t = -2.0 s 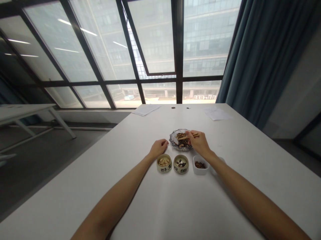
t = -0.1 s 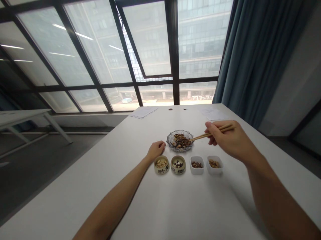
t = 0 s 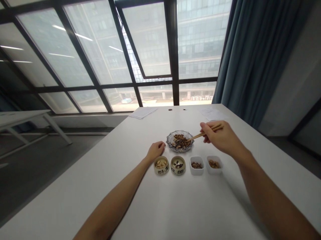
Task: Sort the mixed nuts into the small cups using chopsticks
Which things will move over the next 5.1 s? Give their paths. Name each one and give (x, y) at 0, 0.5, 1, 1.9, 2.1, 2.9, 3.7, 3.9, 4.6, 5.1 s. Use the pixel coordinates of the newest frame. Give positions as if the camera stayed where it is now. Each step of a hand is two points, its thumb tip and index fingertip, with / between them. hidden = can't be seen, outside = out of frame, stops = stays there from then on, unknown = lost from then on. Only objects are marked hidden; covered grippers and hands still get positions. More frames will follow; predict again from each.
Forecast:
pair of wooden chopsticks: (206, 133) (193, 136) (192, 137) (219, 137) (217, 144) (189, 137) (185, 138) stops
small dark brown nut: hidden hidden hidden (194, 150) (198, 160) hidden hidden hidden hidden hidden
right hand: (199, 124)/(200, 135) (188, 129)/(191, 138) (188, 130)/(193, 141) (210, 123)/(213, 139) (204, 134)/(214, 149) (185, 129)/(187, 138) (181, 133)/(181, 141) stops

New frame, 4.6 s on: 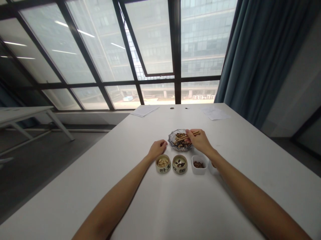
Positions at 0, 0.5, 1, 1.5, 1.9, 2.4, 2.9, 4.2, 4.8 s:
pair of wooden chopsticks: (188, 136) (188, 137) (187, 137) (190, 134) (182, 148) (191, 132) (186, 138) (200, 131) (198, 143)
small pale seed: hidden hidden hidden hidden hidden hidden hidden (176, 140) (179, 156)
right hand: (185, 130)/(185, 137) (185, 130)/(184, 137) (184, 131)/(183, 139) (186, 126)/(185, 134) (175, 143)/(175, 151) (187, 126)/(185, 134) (182, 131)/(181, 139) (197, 118)/(195, 131) (189, 133)/(194, 147)

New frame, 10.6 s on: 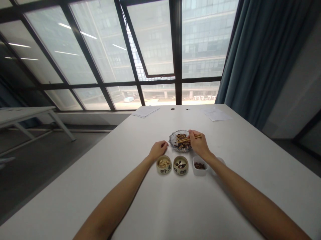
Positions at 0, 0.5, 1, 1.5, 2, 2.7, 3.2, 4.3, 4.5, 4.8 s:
pair of wooden chopsticks: (190, 139) (202, 135) (200, 148) (200, 151) (204, 138) (204, 131) (198, 135) (199, 136) (205, 131) (227, 134)
small pale seed: hidden (177, 141) (181, 159) hidden hidden hidden hidden hidden hidden hidden
left hand: (169, 144)/(167, 145) (169, 144)/(167, 145) (169, 145)/(167, 145) (169, 145)/(167, 145) (169, 144)/(167, 145) (166, 143)/(169, 138) (166, 143)/(168, 138) (167, 144)/(168, 140) stops
right hand: (189, 130)/(189, 140) (200, 122)/(198, 136) (192, 137)/(202, 151) (191, 144)/(199, 156) (199, 128)/(201, 140) (202, 125)/(204, 132) (196, 133)/(198, 139) (196, 131)/(204, 138) (202, 124)/(205, 134) (220, 123)/(221, 137)

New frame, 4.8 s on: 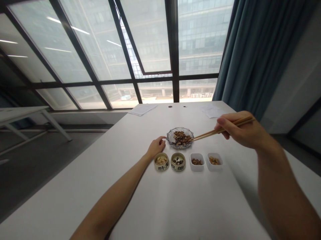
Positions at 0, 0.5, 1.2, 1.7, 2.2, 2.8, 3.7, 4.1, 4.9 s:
pair of wooden chopsticks: (223, 129) (217, 142) (197, 130) (194, 132) (196, 129) (230, 138) (204, 126) (193, 132) (193, 133)
right hand: (215, 119)/(217, 133) (207, 137)/(214, 145) (194, 126)/(196, 133) (191, 129)/(192, 135) (193, 124)/(194, 131) (216, 133)/(218, 143) (198, 121)/(198, 129) (189, 131)/(190, 136) (190, 130)/(192, 136)

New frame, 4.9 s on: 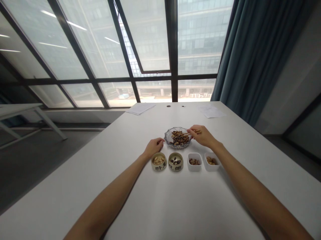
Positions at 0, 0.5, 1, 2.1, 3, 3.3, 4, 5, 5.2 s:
pair of wooden chopsticks: (191, 133) (193, 131) (190, 132) (190, 133) (214, 126) (235, 145) (217, 121) (190, 132) (189, 132)
light brown nut piece: hidden hidden hidden hidden (194, 133) (210, 158) hidden hidden hidden
right hand: (188, 130)/(189, 136) (190, 127)/(193, 134) (187, 129)/(190, 135) (186, 128)/(191, 137) (207, 118)/(207, 128) (224, 139)/(224, 148) (213, 111)/(210, 120) (185, 126)/(186, 134) (185, 126)/(185, 134)

